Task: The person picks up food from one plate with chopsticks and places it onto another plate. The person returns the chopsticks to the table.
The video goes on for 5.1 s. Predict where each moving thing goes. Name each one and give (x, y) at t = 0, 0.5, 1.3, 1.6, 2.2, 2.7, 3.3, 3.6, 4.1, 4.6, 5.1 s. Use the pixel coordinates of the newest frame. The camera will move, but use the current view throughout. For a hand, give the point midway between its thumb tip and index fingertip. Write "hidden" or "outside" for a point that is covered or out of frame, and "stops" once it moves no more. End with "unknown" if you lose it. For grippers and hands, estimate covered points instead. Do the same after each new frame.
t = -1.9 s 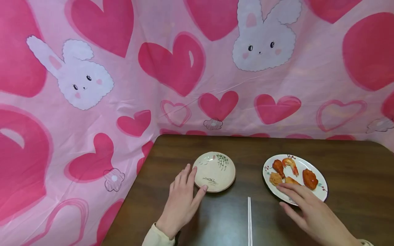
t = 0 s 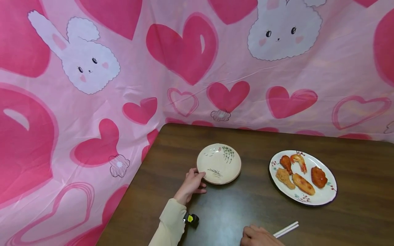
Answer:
pair of white chopsticks: (276, 236) (273, 232) (263, 220) (265, 218) (268, 222) (265, 222) (270, 215) (271, 214) (273, 214) (287, 214) (345, 201)
right hand: outside outside (258, 227) (259, 223) (263, 228) (258, 227) (260, 217) (261, 216) (262, 216) (276, 212) (330, 192)

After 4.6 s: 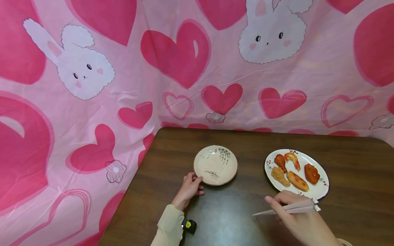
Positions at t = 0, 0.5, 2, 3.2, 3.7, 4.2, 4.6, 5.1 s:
pair of white chopsticks: (283, 210) (337, 195) (320, 186) (326, 195) (332, 196) (327, 194) (332, 194) (333, 196)
right hand: (272, 208) (322, 186) (310, 177) (319, 184) (325, 186) (320, 183) (326, 183) (328, 183)

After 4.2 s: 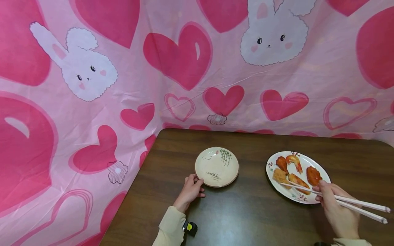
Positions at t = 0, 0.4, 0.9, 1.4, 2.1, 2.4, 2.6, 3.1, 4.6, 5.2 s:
pair of white chopsticks: (329, 197) (334, 197) (335, 199) (337, 199) (340, 201) (336, 198) (329, 195) (324, 196) (322, 196) (295, 186)
golden breaded chicken drumstick: (280, 177) (280, 176) (281, 177) (280, 176) (280, 177) (281, 178) (282, 177) (280, 177) (275, 170) (253, 165)
right hand: (322, 186) (329, 186) (330, 186) (334, 187) (337, 188) (326, 188) (322, 184) (317, 185) (317, 184) (293, 178)

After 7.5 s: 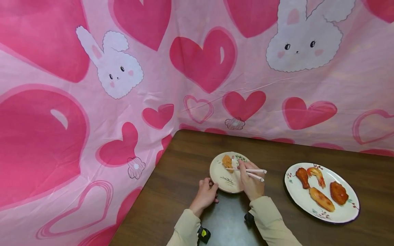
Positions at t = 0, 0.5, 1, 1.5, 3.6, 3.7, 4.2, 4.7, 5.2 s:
pair of white chopsticks: (244, 172) (245, 169) (248, 168) (255, 165) outside outside (380, 188) (361, 187) (351, 185)
left hand: (217, 184) (217, 184) (217, 185) (217, 185) (212, 175) stops
right hand: (240, 165) (239, 163) (243, 162) (252, 158) outside outside (374, 175) (358, 177) (348, 176)

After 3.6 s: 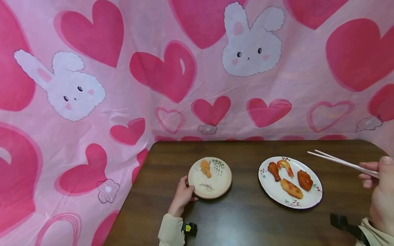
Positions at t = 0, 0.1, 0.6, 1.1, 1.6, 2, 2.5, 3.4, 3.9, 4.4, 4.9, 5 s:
pair of white chopsticks: (360, 169) (356, 168) (334, 171) (321, 172) (313, 172) (312, 171) (314, 172) (318, 172) stops
orange curled shrimp: (286, 165) (286, 165) (286, 165) (286, 165) (285, 165) (285, 165) (285, 165) (285, 165) (284, 162) (283, 159) (280, 157) (279, 157)
right hand: (376, 161) (370, 159) (328, 160) (318, 164) (310, 164) (309, 164) (310, 164) (314, 163) (315, 162) stops

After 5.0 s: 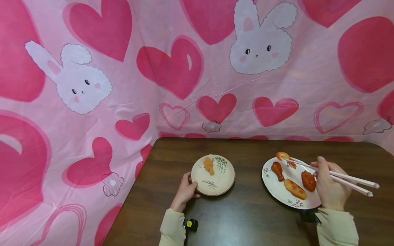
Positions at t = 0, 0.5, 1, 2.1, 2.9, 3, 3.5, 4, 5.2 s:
pair of white chopsticks: (327, 173) (319, 172) (309, 171) (297, 170) (273, 169) (271, 169) (259, 170) (251, 171) (237, 168)
orange curled shrimp: (284, 157) (278, 156) (269, 157) (256, 156) (237, 159) (235, 160) (227, 164) (223, 169) (217, 165)
right hand: (320, 161) (312, 161) (303, 160) (290, 158) (266, 158) (263, 159) (252, 162) (245, 165) (231, 162)

